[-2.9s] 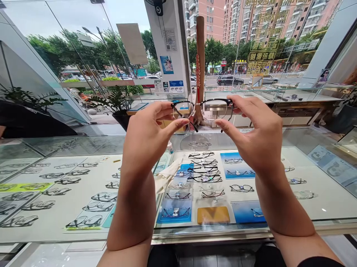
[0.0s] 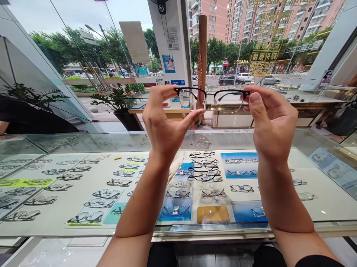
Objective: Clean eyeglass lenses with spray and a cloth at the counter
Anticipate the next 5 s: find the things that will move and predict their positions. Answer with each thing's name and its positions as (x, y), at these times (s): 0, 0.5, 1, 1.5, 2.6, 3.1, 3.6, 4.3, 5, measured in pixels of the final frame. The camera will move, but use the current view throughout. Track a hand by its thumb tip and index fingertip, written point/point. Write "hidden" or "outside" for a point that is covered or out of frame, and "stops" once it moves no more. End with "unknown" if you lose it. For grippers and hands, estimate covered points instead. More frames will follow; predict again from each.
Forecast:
black half-rim eyeglasses: (211, 99) (215, 103) (214, 101) (213, 101) (217, 119) (218, 117) (212, 107) (211, 125) (204, 147)
left hand: (206, 115)/(180, 86) (207, 120)/(186, 89) (208, 118)/(184, 86) (209, 116)/(187, 83) (218, 131)/(211, 97) (218, 127)/(207, 93) (227, 120)/(218, 126) (205, 126)/(205, 127) (202, 146)/(202, 146)
right hand: (251, 94)/(243, 90) (255, 94)/(242, 94) (254, 95)/(243, 94) (252, 96)/(239, 91) (221, 121)/(221, 125) (220, 119)/(221, 121) (215, 116)/(213, 120) (235, 103)/(254, 134) (226, 111)/(255, 135)

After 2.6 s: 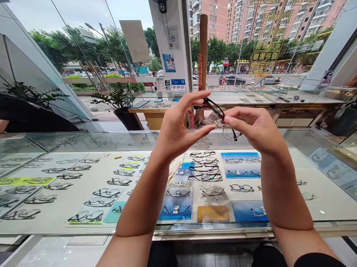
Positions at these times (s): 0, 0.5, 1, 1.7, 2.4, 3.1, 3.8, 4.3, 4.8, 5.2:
black half-rim eyeglasses: (219, 119) (219, 116) (214, 108) (212, 125) (205, 147) stops
thin dark-framed eyeglasses: (201, 143) (201, 143) (201, 143) (201, 143) (201, 143) (201, 143) (206, 138) (211, 154) hidden hidden
left hand: (220, 130)/(212, 96) (219, 126)/(209, 93) (229, 120)/(219, 126) (206, 125)/(206, 127) (202, 145)/(202, 146) (201, 145)/(201, 146) (200, 141)/(203, 142) (200, 136)/(206, 132) (208, 150)/(212, 137) (211, 152)/(215, 139)
right hand: (222, 120)/(222, 124) (222, 118)/(223, 121) (217, 115)/(215, 119) (237, 103)/(256, 133) (228, 110)/(257, 134) (225, 112)/(254, 135) (228, 112)/(255, 138) (215, 128)/(222, 137) (212, 142)/(212, 144) (212, 142)/(214, 145)

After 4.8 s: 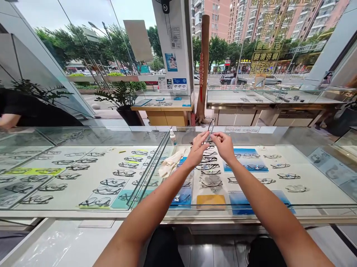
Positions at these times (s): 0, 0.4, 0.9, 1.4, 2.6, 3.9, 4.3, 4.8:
thin dark-framed eyeglasses: (210, 132) (211, 132) (204, 138) (203, 140) (205, 138) (198, 136) (200, 137) (202, 137)
left hand: (207, 143)/(211, 132) (210, 144)/(213, 133) (208, 138)/(205, 139) (208, 139)/(206, 140) (209, 140)/(207, 143) (204, 135)/(201, 137) (208, 139)/(205, 141) (189, 133)/(185, 127)
right hand: (210, 135)/(211, 138) (211, 135)/(213, 138) (208, 138)/(210, 142) (208, 140)/(211, 142) (213, 137)/(224, 128) (219, 142)/(218, 134) (203, 145)/(203, 138) (206, 143)/(203, 138)

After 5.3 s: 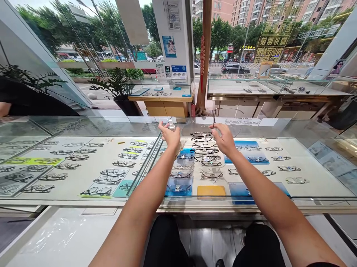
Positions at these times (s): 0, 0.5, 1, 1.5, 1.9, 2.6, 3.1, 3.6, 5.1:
thin dark-framed eyeglasses: (213, 125) (213, 125) (208, 126) (203, 131) (204, 130) (214, 123) stops
small spray bottle: (172, 128) (172, 128) (187, 129) (195, 132) (194, 131) (180, 130) (174, 129) hidden (174, 130)
beige cleaning cloth: (168, 154) (168, 154) (168, 154) (168, 154) (168, 154) (168, 154) (168, 154) (168, 154) (192, 139)
left hand: (177, 129)/(163, 121) (175, 130)/(173, 126) (183, 113)/(190, 130) (198, 122)/(197, 135) (197, 121)/(198, 137) unknown
right hand: (213, 130)/(208, 129) (213, 130)/(209, 129) (208, 132)/(205, 133) (205, 134)/(202, 139) (206, 132)/(203, 136) (213, 126)/(209, 129) stops

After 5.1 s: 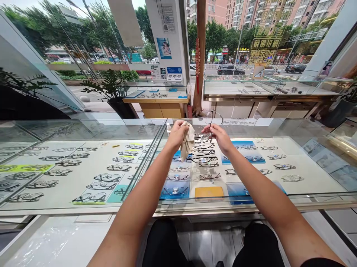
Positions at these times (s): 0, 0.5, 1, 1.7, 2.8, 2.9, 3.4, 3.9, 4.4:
beige cleaning cloth: (187, 141) (194, 143) (200, 145) stops
left hand: (189, 126)/(186, 124) (198, 126)/(197, 127) (202, 129)/(205, 133) (206, 134)/(206, 138) (207, 140)/(208, 138) (207, 140)/(209, 136) (211, 140)/(211, 138) (212, 138)/(210, 139) (212, 137)/(210, 137)

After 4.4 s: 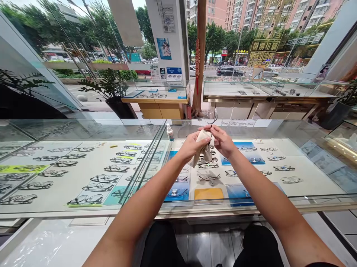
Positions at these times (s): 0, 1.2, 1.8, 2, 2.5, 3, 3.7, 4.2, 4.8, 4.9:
left hand: (213, 138)/(211, 138) (209, 132)/(211, 132) (206, 131)/(210, 131) (206, 131)/(209, 131) (207, 131)/(208, 134) (212, 141)/(211, 135) (209, 132)/(208, 130) (208, 132)/(210, 132) (209, 133)/(210, 130) (207, 130)/(210, 131)

